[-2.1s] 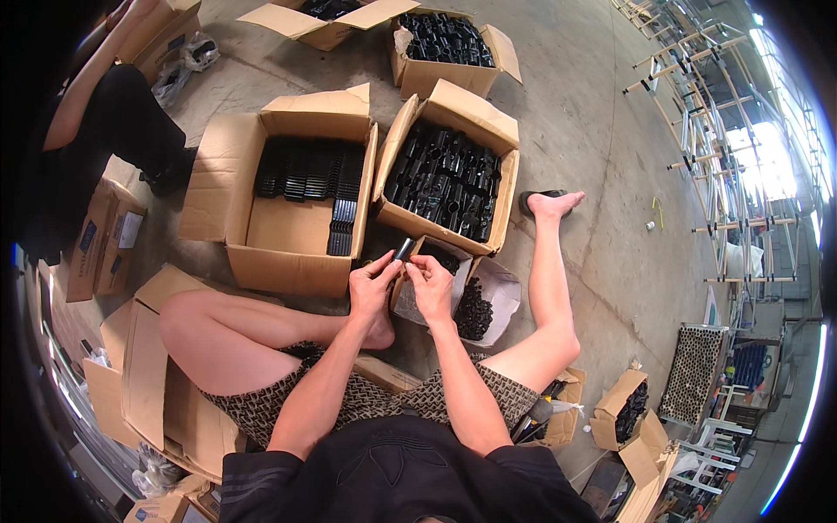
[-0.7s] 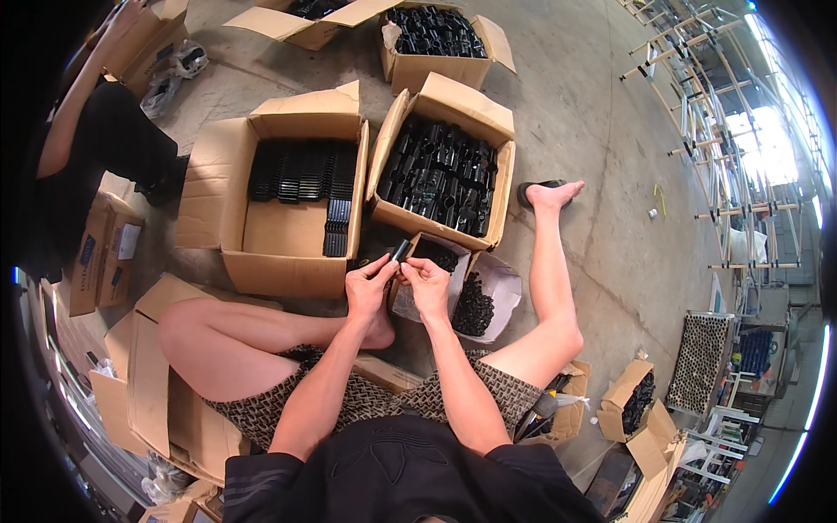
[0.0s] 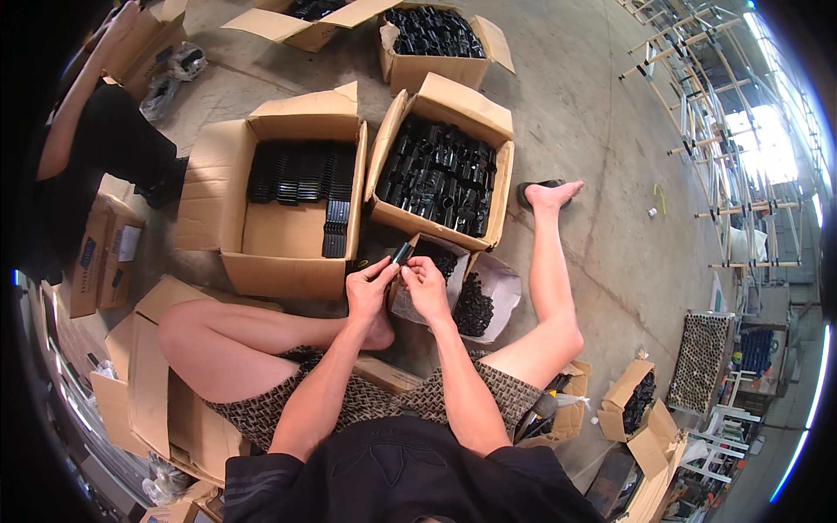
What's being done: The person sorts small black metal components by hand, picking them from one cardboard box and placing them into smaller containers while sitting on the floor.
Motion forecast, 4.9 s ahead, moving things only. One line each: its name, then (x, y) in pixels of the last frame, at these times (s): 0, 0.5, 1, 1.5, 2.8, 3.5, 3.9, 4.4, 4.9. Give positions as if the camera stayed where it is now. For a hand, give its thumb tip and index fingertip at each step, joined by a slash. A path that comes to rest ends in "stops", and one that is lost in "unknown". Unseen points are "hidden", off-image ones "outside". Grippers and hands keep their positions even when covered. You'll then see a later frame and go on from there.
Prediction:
black metal pipe clamp: (400, 256) (402, 256) (402, 256) (403, 258) (396, 269) (391, 272) (392, 277) (387, 271) (392, 253)
left hand: (393, 266)/(389, 256) (395, 267)/(392, 257) (393, 267)/(390, 257) (394, 267)/(393, 260) (397, 283)/(386, 272) (389, 287)/(382, 268) (392, 284)/(389, 264) (392, 277)/(389, 255) (388, 259)/(384, 243)
right hand: (409, 259)/(405, 265) (408, 262)/(408, 266) (407, 267)/(407, 271) (407, 268)/(408, 272) (440, 263)/(439, 255) (434, 267)/(436, 262) (403, 272)/(404, 264) (396, 266)/(395, 258) (406, 257)/(387, 263)

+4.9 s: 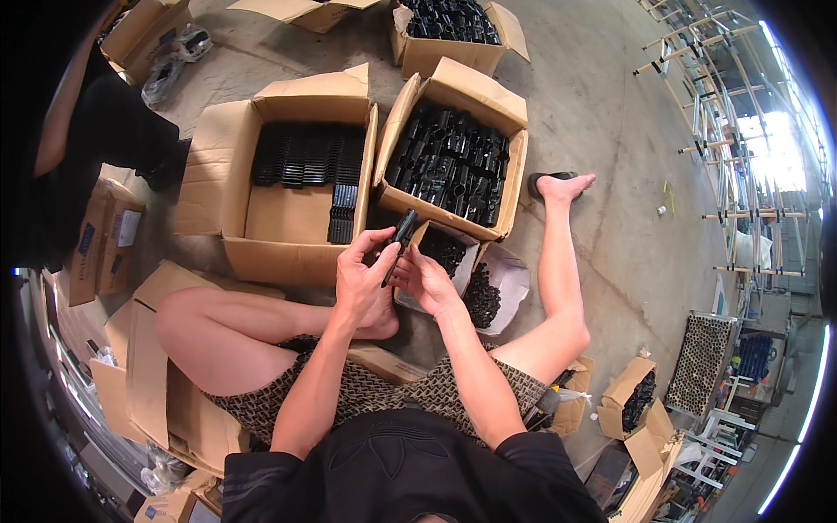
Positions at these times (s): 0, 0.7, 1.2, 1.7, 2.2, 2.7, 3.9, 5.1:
black metal pipe clamp: (400, 241) (396, 240) (399, 244) (395, 257) (392, 259) (393, 258) (406, 251) (407, 252)
left hand: (396, 247)/(393, 230) (390, 248)/(387, 234) (394, 249)/(392, 237) (394, 252)/(387, 248) (391, 253)/(385, 250) (393, 252)/(386, 248) (405, 255)/(396, 251) (404, 257)/(396, 253)
right hand: (414, 245)/(394, 250) (404, 251)/(399, 233) (405, 253)/(407, 234) (449, 245)/(445, 240) (487, 267)/(490, 264) (489, 268)/(491, 264) (416, 260)/(416, 255) (420, 247)/(414, 267)

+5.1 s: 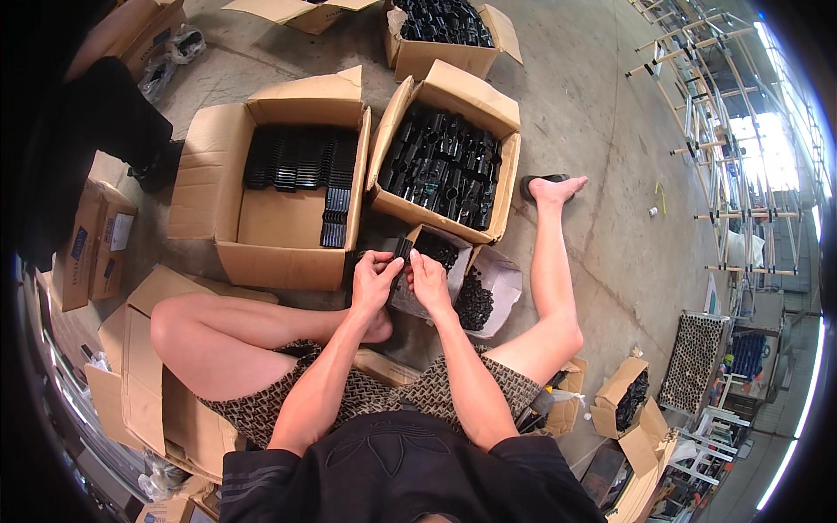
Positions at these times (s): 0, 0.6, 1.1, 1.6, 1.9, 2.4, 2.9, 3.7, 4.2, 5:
right hand: (413, 250)/(408, 270) (408, 261)/(408, 259) stops

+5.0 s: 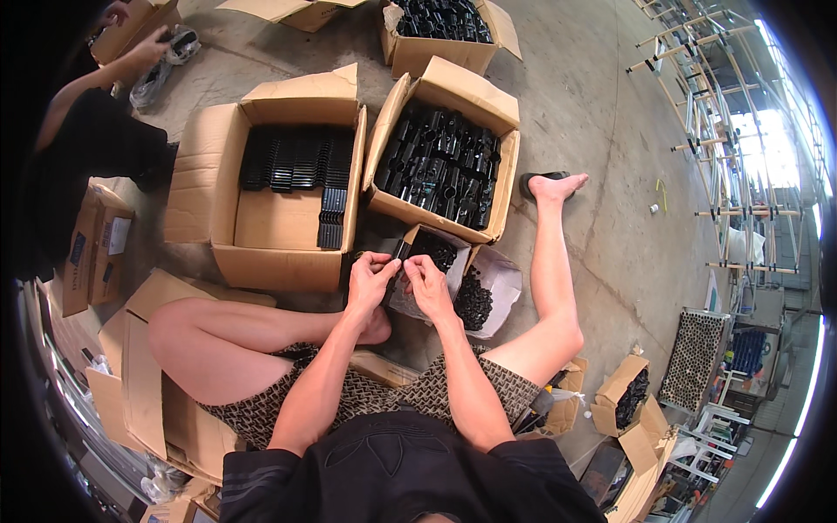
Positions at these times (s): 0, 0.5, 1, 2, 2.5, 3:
black metal pipe clamp: (400, 255) (400, 256) (391, 253) (357, 248) (336, 240) hidden
left hand: (396, 261)/(386, 259) (395, 262)/(385, 258) (391, 257)/(380, 255) (375, 238)/(372, 234) (348, 228)/(346, 227) (347, 265)/(336, 257)
right hand: (409, 262)/(408, 269) (407, 262)/(407, 266) (397, 277)/(400, 277) (418, 180)/(428, 196) (417, 163)/(421, 165) (415, 222)/(415, 201)

